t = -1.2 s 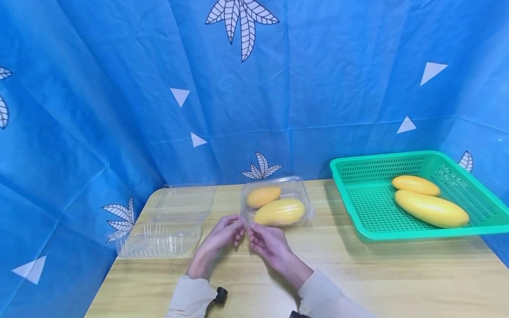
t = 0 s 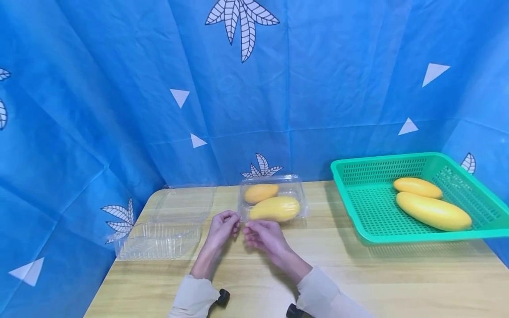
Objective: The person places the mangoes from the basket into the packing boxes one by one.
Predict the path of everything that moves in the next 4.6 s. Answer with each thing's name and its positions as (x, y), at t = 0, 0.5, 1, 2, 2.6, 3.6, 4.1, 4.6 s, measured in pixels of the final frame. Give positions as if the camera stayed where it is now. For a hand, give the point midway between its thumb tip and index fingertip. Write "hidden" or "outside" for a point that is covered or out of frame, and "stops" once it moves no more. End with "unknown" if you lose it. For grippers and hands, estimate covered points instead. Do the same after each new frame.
left hand: (237, 217) (236, 216) (236, 217) (238, 221) (283, 241) (300, 218) stops
right hand: (244, 226) (261, 220) (295, 197) (303, 204) stops

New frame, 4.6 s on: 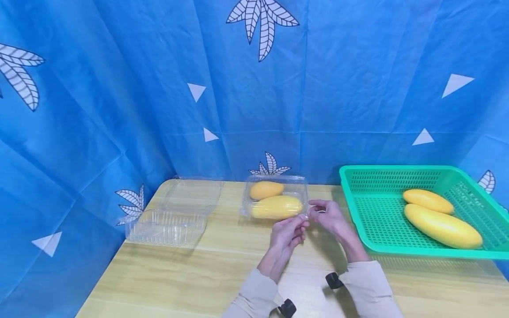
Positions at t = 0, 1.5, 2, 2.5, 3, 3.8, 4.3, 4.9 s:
closed clear box with two mangoes: (275, 199) (275, 199) (274, 197) (274, 196) (274, 195) (270, 194) (263, 193) (259, 192)
open clear plastic clamshell box: (176, 214) (176, 214) (176, 214) (176, 214) (177, 214) (173, 227) (170, 231) (166, 240)
left hand: (303, 218) (221, 203) (167, 188) (153, 193) (143, 210) (133, 232) (129, 234) (116, 253)
right hand: (307, 209) (306, 207) (306, 204) (306, 204) (305, 199) (302, 199) (295, 200) (289, 198)

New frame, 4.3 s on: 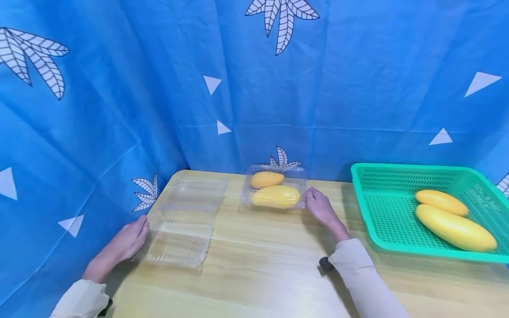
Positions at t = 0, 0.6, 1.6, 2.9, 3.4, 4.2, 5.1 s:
closed clear box with two mangoes: (274, 188) (270, 186) (251, 181) (209, 177) (202, 178) stops
open clear plastic clamshell box: (184, 221) (181, 229) (177, 245) (180, 248) (183, 250) (215, 255) (252, 253)
left hand: (144, 222) (132, 239) (125, 258) (127, 263) (131, 265) (162, 266) (202, 260)
right hand: (305, 195) (299, 193) (275, 185) (231, 182) (225, 183) (256, 180) (296, 171)

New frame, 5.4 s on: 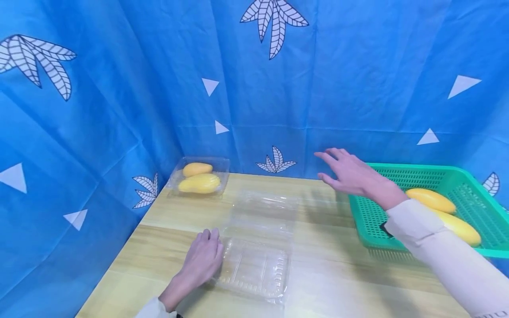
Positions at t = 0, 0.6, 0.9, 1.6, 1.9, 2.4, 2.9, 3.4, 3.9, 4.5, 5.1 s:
open clear plastic clamshell box: (259, 240) (273, 228) (281, 224) (294, 216) stops
large yellow mango: (453, 225) (453, 225) (453, 225) (453, 225) (453, 225) (453, 225) (432, 222) (431, 224) (431, 226) (429, 208) (421, 183)
small orange-yellow mango: (431, 200) (431, 200) (431, 200) (431, 200) (431, 200) (431, 200) (431, 200) (419, 196) (401, 185) stops
left hand: (213, 248) (232, 236) (242, 229) (257, 221) stops
right hand: (313, 166) (350, 176) (365, 181) (413, 180) (426, 182) (421, 195) (425, 209) (425, 218) (424, 225) (419, 204) (420, 179)

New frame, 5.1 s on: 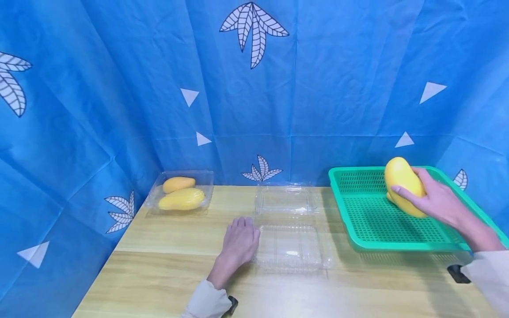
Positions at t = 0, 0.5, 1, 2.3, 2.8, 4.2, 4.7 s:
large yellow mango: (407, 187) (411, 187) (414, 194) (389, 194) (366, 193) (304, 225) (292, 236)
right hand: (401, 180) (409, 178) (417, 176) (391, 184) (366, 191) (300, 227) (292, 238)

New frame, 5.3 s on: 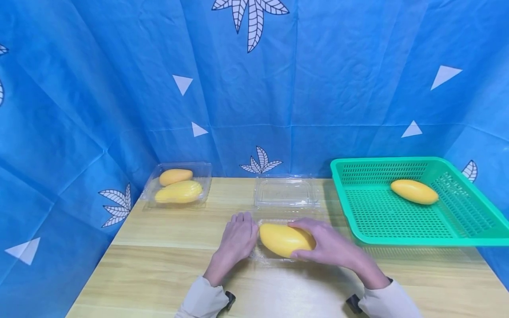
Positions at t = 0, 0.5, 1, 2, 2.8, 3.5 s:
right hand: (287, 241) (284, 244) (281, 244) (282, 241) (330, 188) (363, 168)

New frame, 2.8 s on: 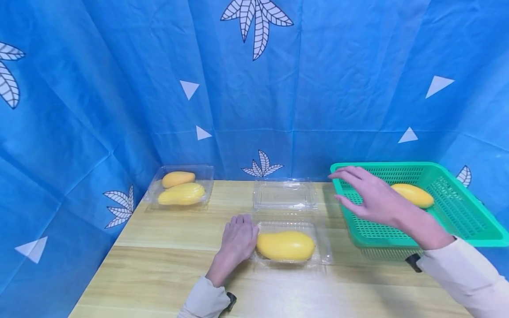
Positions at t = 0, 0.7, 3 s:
right hand: (331, 191) (362, 171) unknown

